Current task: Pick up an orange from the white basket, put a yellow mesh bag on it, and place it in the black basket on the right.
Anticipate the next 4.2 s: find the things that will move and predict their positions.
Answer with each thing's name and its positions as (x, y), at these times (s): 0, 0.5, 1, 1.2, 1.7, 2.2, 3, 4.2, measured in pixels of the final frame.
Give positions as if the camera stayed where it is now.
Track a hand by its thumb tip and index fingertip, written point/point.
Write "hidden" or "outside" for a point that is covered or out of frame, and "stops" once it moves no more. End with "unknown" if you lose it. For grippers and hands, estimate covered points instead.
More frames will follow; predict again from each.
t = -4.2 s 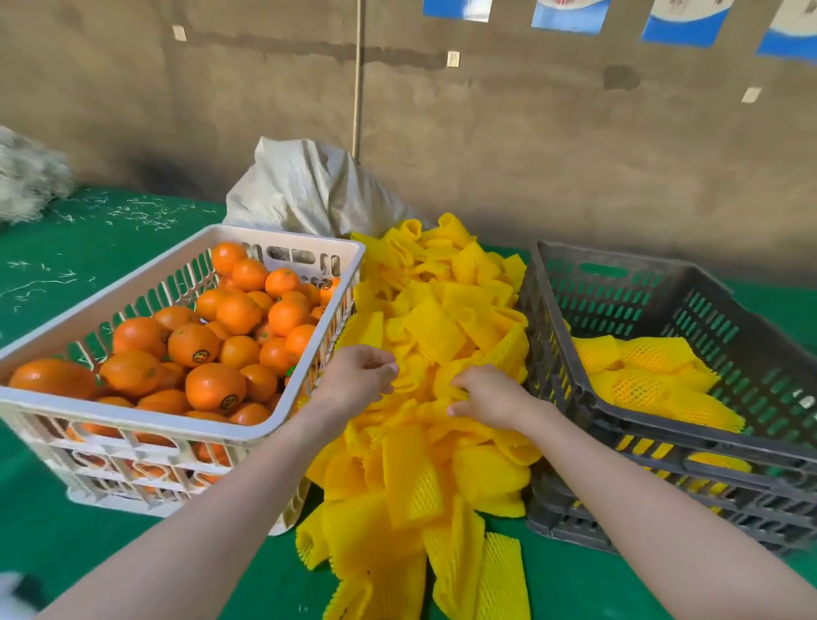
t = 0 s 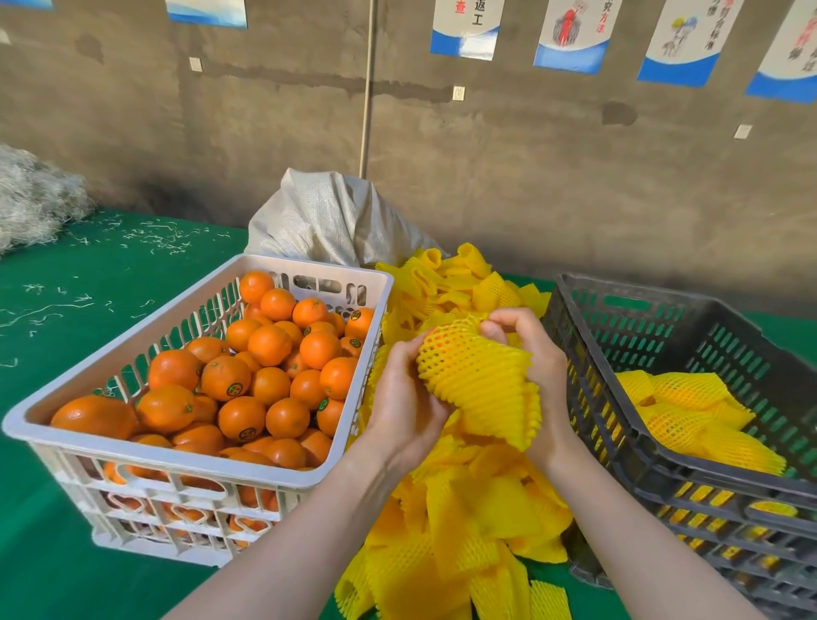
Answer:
orange: (447, 362) (452, 378) (469, 370) (471, 380) (485, 389) (471, 387) (592, 347) hidden
yellow foam mesh sleeve: (480, 381) (452, 371) (468, 375) (467, 380) (476, 386) (467, 389) (569, 334) (612, 347)
right hand: (483, 320)/(479, 324) (486, 321)/(481, 325) (490, 322)/(457, 332) (489, 332)/(462, 344) (492, 344)/(467, 349) (477, 351)/(484, 349) (572, 333)/(595, 305) (614, 361)/(618, 330)

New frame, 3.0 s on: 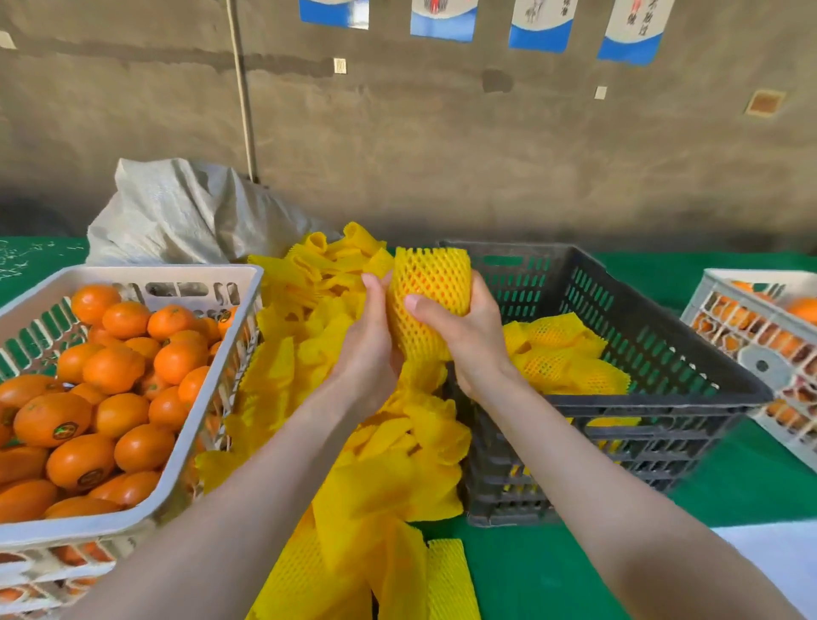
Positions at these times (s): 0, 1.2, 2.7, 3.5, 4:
yellow foam mesh sleeve: (430, 300) (492, 306) stops
orange: hidden hidden hidden (151, 356) (188, 358)
yellow foam mesh sleeve: hidden hidden (315, 416) (154, 402) (198, 400)
left hand: (373, 271)/(412, 267) (532, 344)/(513, 333) (303, 401)/(298, 397) (167, 369)/(173, 369) (201, 371)/(173, 345)
right hand: (401, 300)/(430, 269) (494, 317)/(496, 287) (312, 373)/(301, 368) (161, 355)/(172, 362) (196, 358)/(197, 339)

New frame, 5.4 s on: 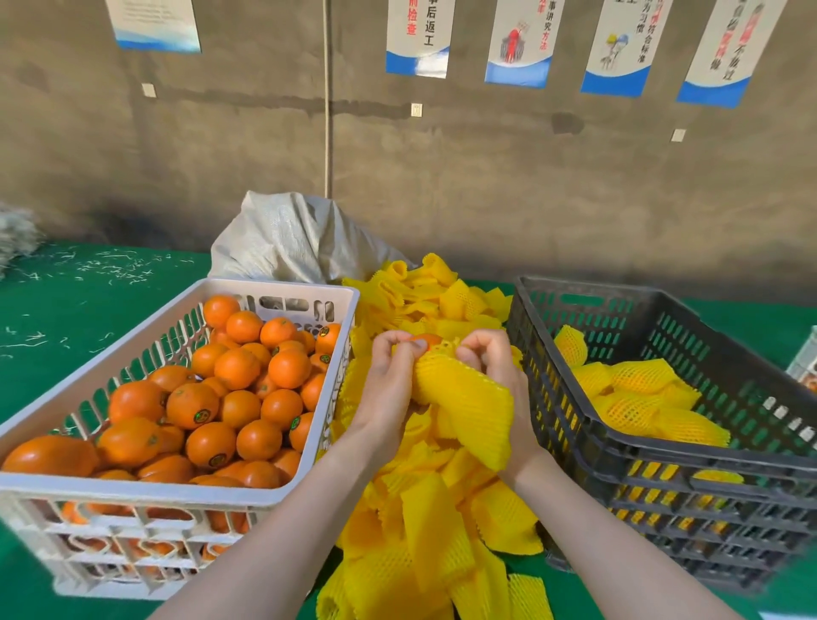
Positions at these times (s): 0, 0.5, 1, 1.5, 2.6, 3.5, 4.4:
orange: (428, 348) (447, 384) (443, 385) (458, 379) (454, 389) (475, 392) (460, 397)
yellow foam mesh sleeve: (466, 399) (436, 402) (443, 395) (456, 383) (455, 396) (477, 405) (458, 406)
left hand: (417, 337)/(422, 337) (425, 336)/(439, 350) (421, 339)/(453, 350) (417, 336)/(437, 343) (409, 352)/(417, 394) (444, 337)/(444, 377) (471, 366)/(483, 386)
right hand: (451, 348)/(455, 356) (449, 356)/(454, 360) (465, 325)/(477, 369) (492, 331)/(460, 372) (467, 341)/(448, 352) (483, 351)/(464, 364) (466, 332)/(493, 367)

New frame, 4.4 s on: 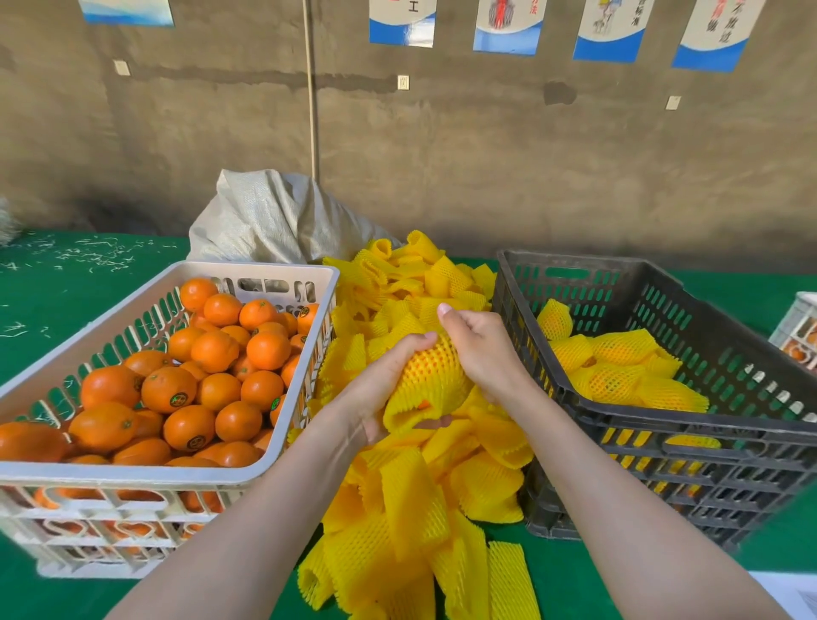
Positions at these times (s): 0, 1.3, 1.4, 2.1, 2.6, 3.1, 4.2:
orange: (429, 371) (436, 365) (441, 370) (435, 381) (430, 380) (437, 370) (601, 280)
yellow foam mesh sleeve: (428, 380) (436, 362) (441, 365) (435, 379) (430, 381) (437, 370) (602, 272)
left hand: (438, 339)/(454, 359) (404, 309)/(417, 318) (407, 304)/(416, 323) (413, 309)/(418, 339) (436, 337)/(447, 348) (452, 358)/(444, 339) (584, 314)/(577, 299)
right hand: (436, 305)/(462, 339) (455, 322)/(440, 330) (456, 323)/(428, 335) (438, 334)/(428, 348) (429, 331)/(449, 353) (464, 328)/(466, 332) (587, 272)/(603, 255)

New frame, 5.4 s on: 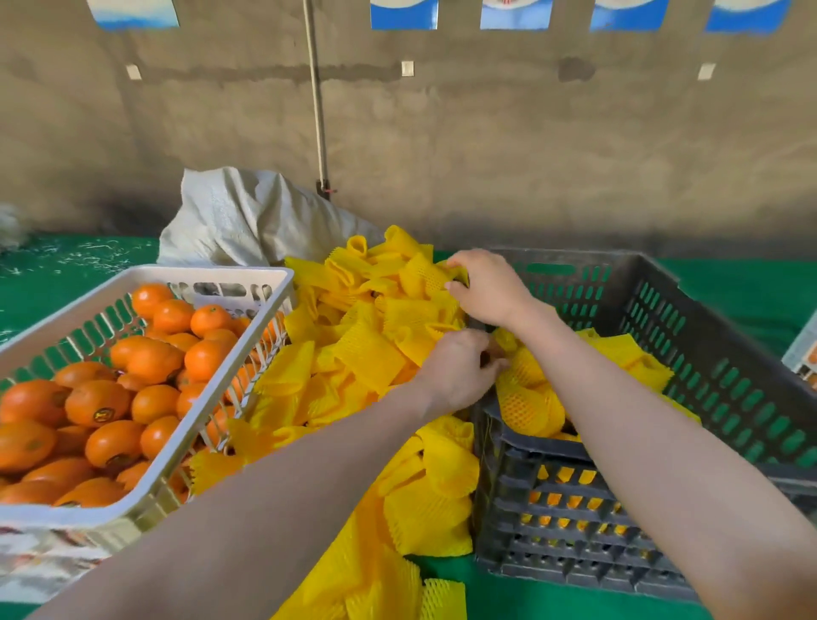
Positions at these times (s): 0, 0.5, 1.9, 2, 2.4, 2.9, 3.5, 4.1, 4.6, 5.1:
orange: hidden hidden (175, 441) (170, 446) (165, 331) (278, 347) (309, 370) (340, 410) (348, 397) (348, 382)
yellow foam mesh sleeve: hidden hidden (78, 411) (75, 412) (107, 421) (187, 452) (266, 457) (308, 434) (308, 411) (304, 407)
left hand: (498, 354)/(495, 353) (271, 377)/(273, 384) (195, 435)/(190, 421) (184, 451)/(179, 430) (158, 324)/(177, 313) (259, 352)/(291, 320) (291, 342)/(338, 331) (286, 343)/(347, 341) (309, 317)/(304, 369) (315, 332)/(342, 372)
right hand: (444, 282)/(445, 261) (296, 392)/(292, 383) (179, 366)/(162, 356) (178, 368)/(159, 358) (207, 379)/(194, 374) (267, 386)/(241, 384) (300, 368)/(321, 370) (373, 345)/(358, 362) (387, 336)/(343, 351) (368, 330)/(346, 344)

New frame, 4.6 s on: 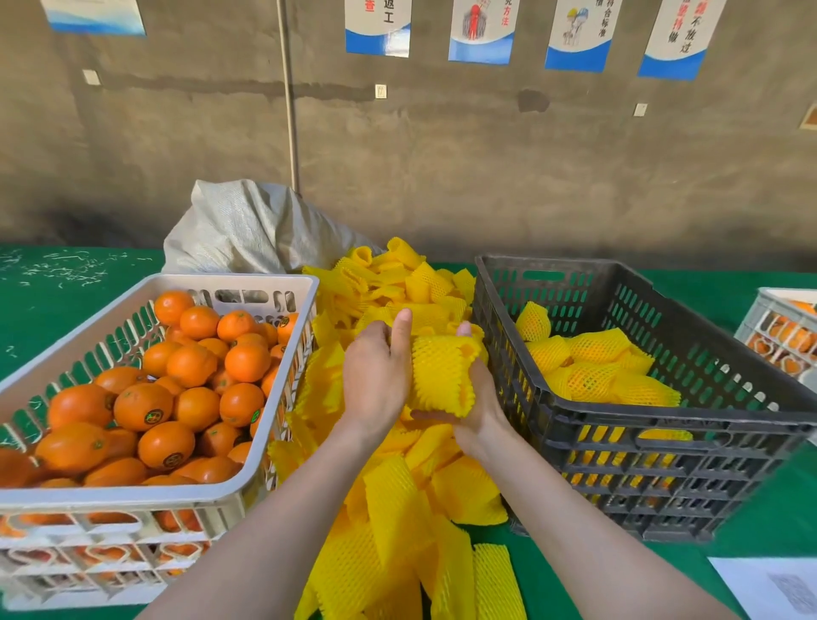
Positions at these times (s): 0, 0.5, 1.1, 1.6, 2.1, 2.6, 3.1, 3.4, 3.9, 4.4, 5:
orange: (437, 373) (433, 362) (419, 393) (419, 386) (425, 384) (497, 334) (594, 318) (596, 339) hidden hidden hidden
yellow foam mesh sleeve: (442, 373) (432, 372) (424, 389) (421, 385) (423, 383) (489, 332) (587, 312) (588, 336) (539, 324) stops
left hand: (404, 307)/(399, 351) (404, 320)/(429, 353) (422, 348)/(440, 376) (419, 335)/(440, 369) (413, 320)/(426, 346) (448, 332)/(462, 333) (596, 366)/(580, 364) (580, 391)/(559, 375) (588, 381)/(565, 367) (506, 350)/(505, 343) (359, 412)/(353, 395)
right hand: (463, 322)/(427, 336) (447, 318)/(427, 330) (455, 339)/(450, 375) (448, 344)/(439, 371) (403, 425)/(430, 332) (468, 341)/(497, 298) (567, 300)/(586, 293) (568, 329)/(594, 302) (538, 320)/(540, 288) (490, 308)/(488, 290) (380, 461)/(386, 415)

